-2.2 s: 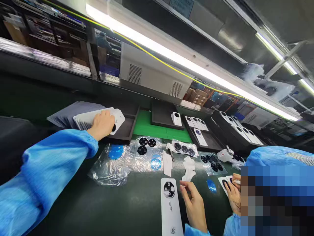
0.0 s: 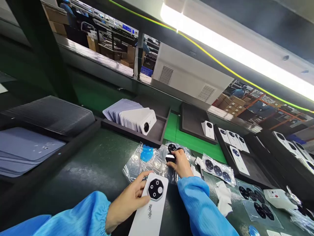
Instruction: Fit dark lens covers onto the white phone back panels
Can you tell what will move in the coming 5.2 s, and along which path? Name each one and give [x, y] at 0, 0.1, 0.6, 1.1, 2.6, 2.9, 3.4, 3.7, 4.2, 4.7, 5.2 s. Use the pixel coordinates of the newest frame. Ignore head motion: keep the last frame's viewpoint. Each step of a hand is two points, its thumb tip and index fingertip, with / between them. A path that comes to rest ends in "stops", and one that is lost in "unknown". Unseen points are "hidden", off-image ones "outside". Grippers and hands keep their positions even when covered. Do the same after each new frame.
white phone back panel: [150, 208] [150, 208] [163, 188] [168, 177] [165, 189] [159, 201] [158, 206] [158, 206] [156, 207] [151, 209] [149, 206]
dark round lens cover: [170, 158] [170, 158] [185, 163] [190, 169] [175, 174] [168, 184] [165, 186] [165, 185] [165, 185] [162, 188] [160, 184]
left hand: [153, 196]/[153, 173] [153, 197]/[153, 173] [167, 177]/[165, 156] [170, 168]/[169, 152] [168, 178]/[170, 161] [164, 189]/[164, 167] [162, 193]/[162, 169] [162, 192]/[161, 167] [164, 188]/[161, 168] [163, 178]/[161, 171] [161, 175]/[159, 168]
right hand: [168, 163]/[168, 153] [167, 164]/[168, 154] [183, 167]/[184, 158] [189, 171]/[190, 165] [176, 180]/[178, 169] [167, 189]/[169, 176] [166, 192]/[166, 178] [165, 191]/[165, 178] [163, 190]/[165, 177] [159, 196]/[163, 176] [164, 192]/[165, 175]

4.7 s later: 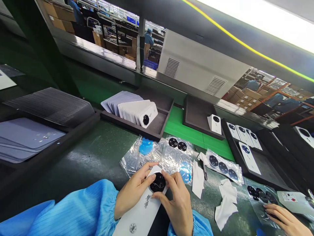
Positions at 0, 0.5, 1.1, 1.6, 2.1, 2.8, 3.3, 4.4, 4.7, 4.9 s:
white phone back panel: [145, 203] [144, 200] [145, 200] [145, 198] [143, 198] [150, 207] [152, 208] [150, 115] stops
dark round lens cover: [158, 182] [156, 179] [155, 177] [157, 176] [155, 177] [155, 189] [154, 191] [150, 118] stops
left hand: [159, 172]/[160, 165] [157, 169]/[157, 162] [156, 166]/[156, 160] [158, 170]/[156, 161] [160, 182]/[157, 161] [159, 172]/[156, 177] [157, 179]/[155, 178] [149, 115]/[152, 113] [149, 115]/[153, 114] [150, 118]/[152, 118]
right hand: [154, 190]/[160, 170] [161, 186]/[161, 169] [163, 186]/[161, 170] [170, 182]/[169, 174] [169, 186]/[171, 180] [162, 177]/[165, 188] [162, 176]/[166, 190] [176, 176]/[176, 166] [176, 176]/[174, 168] [176, 176]/[172, 173]

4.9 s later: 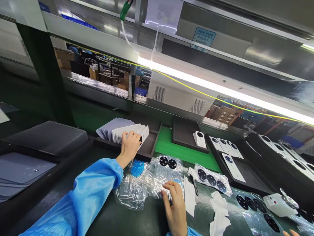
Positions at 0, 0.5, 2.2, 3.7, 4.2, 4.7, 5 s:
left hand: [140, 139]/[141, 139] [141, 143]/[141, 146] outside/[7, 168] [122, 235]/[130, 221] [121, 227]/[120, 220] outside/[129, 223] outside
right hand: [165, 189]/[161, 188] [162, 190]/[158, 195] unknown

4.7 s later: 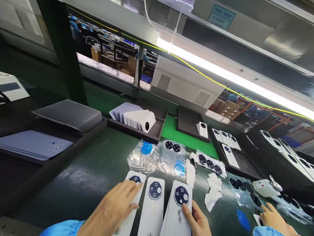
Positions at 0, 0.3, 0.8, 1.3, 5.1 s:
white phone back panel: [129, 203] [126, 200] [132, 188] stops
white phone back panel: [152, 210] [150, 213] [149, 210] [148, 210] [150, 198]
white phone back panel: [167, 218] [164, 221] [165, 212] [171, 223] [171, 212]
white phone back panel: [179, 212] [180, 215] [178, 220] [191, 228] [191, 221]
left hand: [136, 202]/[143, 186] outside/[153, 214] outside outside unknown
right hand: [184, 202]/[178, 197] [182, 200]/[179, 191] [179, 203]/[176, 199] [194, 209]/[196, 196] [197, 215]/[195, 200]

